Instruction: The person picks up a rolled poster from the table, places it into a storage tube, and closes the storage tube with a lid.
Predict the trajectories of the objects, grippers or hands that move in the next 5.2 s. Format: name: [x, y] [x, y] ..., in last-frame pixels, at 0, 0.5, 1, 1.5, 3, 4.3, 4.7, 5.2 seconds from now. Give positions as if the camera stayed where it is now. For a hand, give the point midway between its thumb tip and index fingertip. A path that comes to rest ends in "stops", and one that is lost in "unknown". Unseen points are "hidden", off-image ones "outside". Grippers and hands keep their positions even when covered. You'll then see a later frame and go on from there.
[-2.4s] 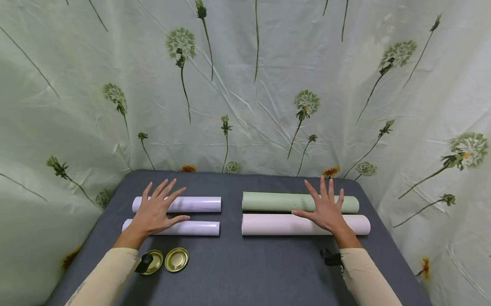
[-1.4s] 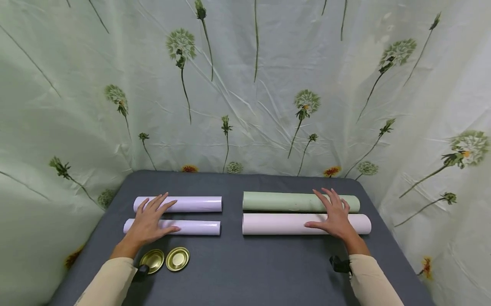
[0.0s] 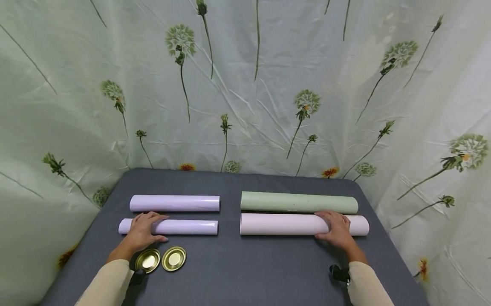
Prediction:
slim lavender rolled poster: [170, 227] [171, 227] [171, 227] [171, 225] [171, 219] [178, 213] [182, 212] [187, 213]
pink storage tube: [304, 224] [303, 224] [304, 225] [304, 224] [307, 223] [305, 213] stops
left hand: [164, 231] [163, 231] [163, 231] [164, 228] [163, 222] [171, 215] [174, 215] [180, 215]
right hand: [314, 226] [312, 226] [312, 227] [313, 227] [316, 225] [315, 215] stops

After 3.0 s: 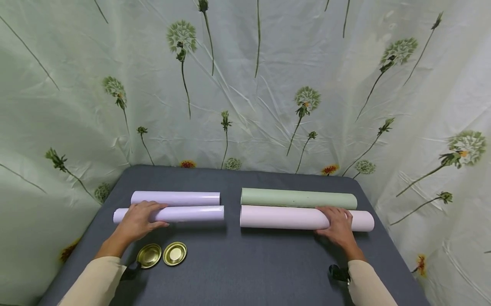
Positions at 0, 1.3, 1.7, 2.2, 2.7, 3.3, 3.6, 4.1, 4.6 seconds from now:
slim lavender rolled poster: [172, 214] [179, 208] [183, 207] [188, 208] [191, 209] [195, 209] [198, 209] [203, 209] [207, 209]
pink storage tube: [306, 218] [304, 209] [304, 208] [302, 206] [301, 206] [300, 207] stops
left hand: [164, 217] [172, 210] [175, 210] [181, 211] [182, 211] [188, 211] [190, 212] [195, 211] [198, 213]
right hand: [315, 221] [315, 211] [313, 210] [314, 209] [312, 209] [311, 209] stops

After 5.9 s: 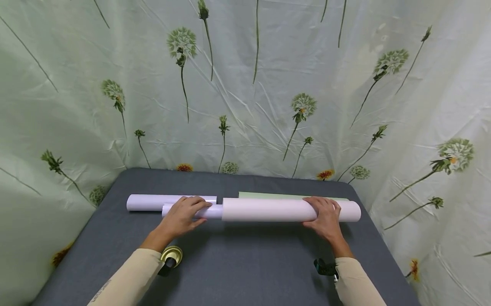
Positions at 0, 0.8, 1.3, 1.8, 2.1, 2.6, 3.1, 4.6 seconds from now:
slim lavender rolled poster: [213, 212] [214, 213] [212, 213] [212, 212] [208, 208] [199, 206] [201, 206] [206, 210]
left hand: [205, 214] [212, 215] [214, 215] [213, 213] [208, 207] [185, 197] [176, 202] [187, 210]

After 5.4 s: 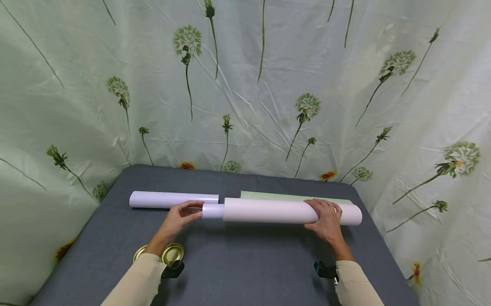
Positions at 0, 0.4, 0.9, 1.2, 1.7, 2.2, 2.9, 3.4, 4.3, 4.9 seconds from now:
left hand: [199, 210] [203, 209] [208, 210] [210, 210] [214, 210] [216, 210] [196, 215] [180, 240] [174, 258] [173, 259]

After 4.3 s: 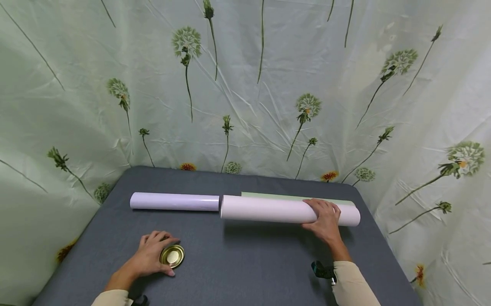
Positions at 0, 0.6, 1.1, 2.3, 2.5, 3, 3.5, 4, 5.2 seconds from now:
gold metal lid: [173, 256] [172, 256] [173, 252] [185, 239] [187, 236] [192, 228] [199, 223] [204, 215] [214, 212]
left hand: [175, 259] [173, 260] [174, 255] [185, 239] [188, 236] [193, 228] [200, 223] [204, 215] [213, 212]

